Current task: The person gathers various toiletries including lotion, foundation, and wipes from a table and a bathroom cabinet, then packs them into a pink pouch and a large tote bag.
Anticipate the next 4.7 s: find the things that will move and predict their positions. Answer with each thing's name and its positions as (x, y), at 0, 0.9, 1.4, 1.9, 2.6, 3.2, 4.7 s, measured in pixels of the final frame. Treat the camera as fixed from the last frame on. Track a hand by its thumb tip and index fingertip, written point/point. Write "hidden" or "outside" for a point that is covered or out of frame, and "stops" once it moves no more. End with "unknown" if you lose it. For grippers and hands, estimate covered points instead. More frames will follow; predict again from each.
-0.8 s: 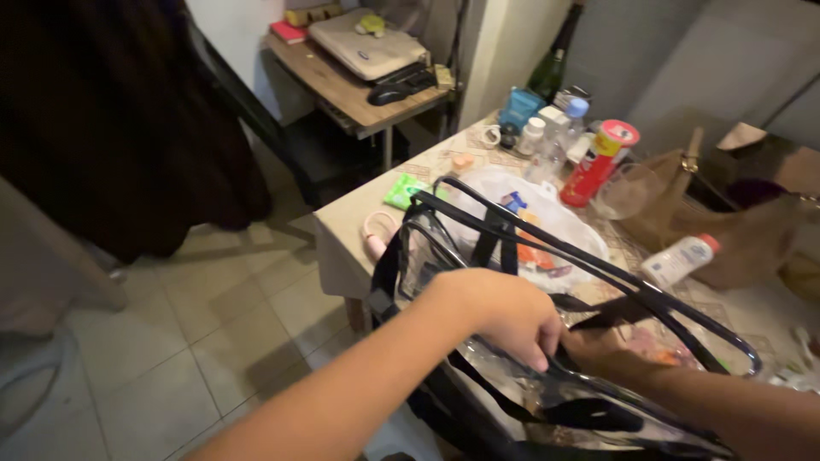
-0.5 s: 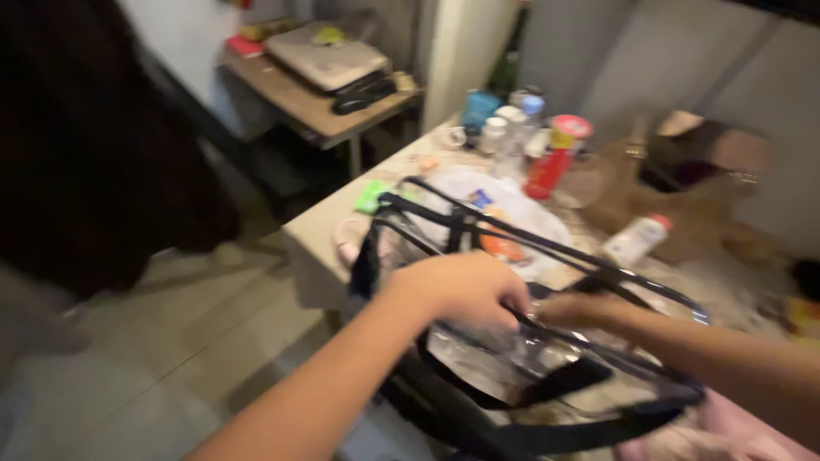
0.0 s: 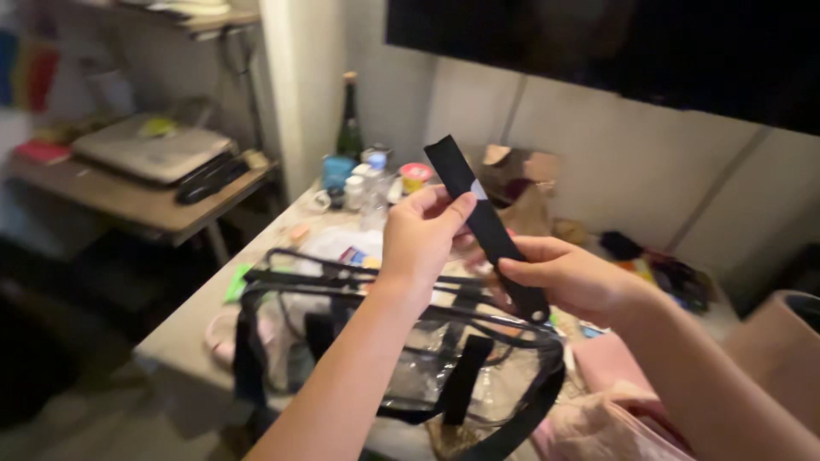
fan-out white ruler set with black sleeve: (487, 230) (610, 278) (597, 295) (606, 290) (623, 298) (625, 322) (638, 346)
left hand: (468, 197)/(469, 195) (545, 202)/(526, 172) (628, 261)/(629, 263) (617, 252)/(612, 253) (621, 256)/(627, 261) (610, 269)/(625, 272) (649, 296)/(662, 285)
right hand: (498, 252)/(475, 252) (728, 207)/(703, 202) (643, 218)/(637, 221) (662, 230)/(646, 224) (670, 255)/(655, 255) (657, 293)/(621, 283) (663, 283)/(639, 263)

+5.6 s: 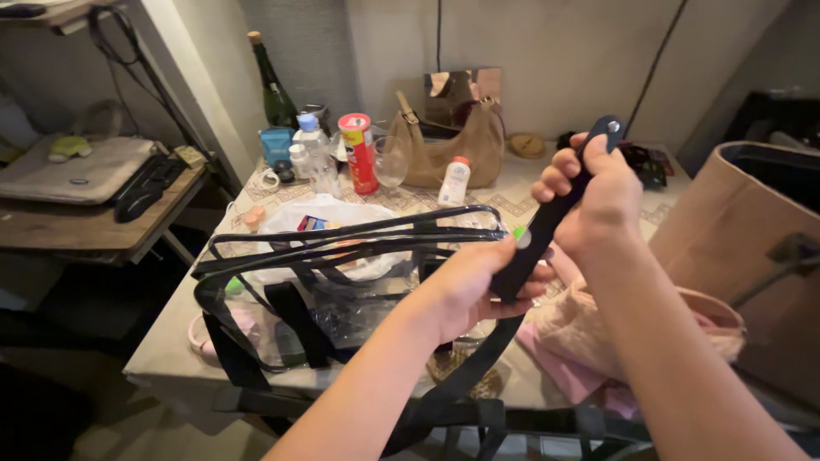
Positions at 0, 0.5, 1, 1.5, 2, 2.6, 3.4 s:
fan-out white ruler set with black sleeve: (555, 209) (597, 225) outside outside outside (669, 277) hidden
large pink tote bag: (750, 262) (750, 262) (750, 262) (750, 262) outside outside outside
left hand: (511, 240)/(541, 257) (569, 252)/(595, 270) (776, 279)/(785, 279) outside (780, 270)/(757, 274) (748, 248)/(729, 260) (790, 246)/(778, 251)
right hand: (599, 132)/(578, 143) (608, 210)/(587, 198) outside outside outside (697, 287)/(697, 288) unknown

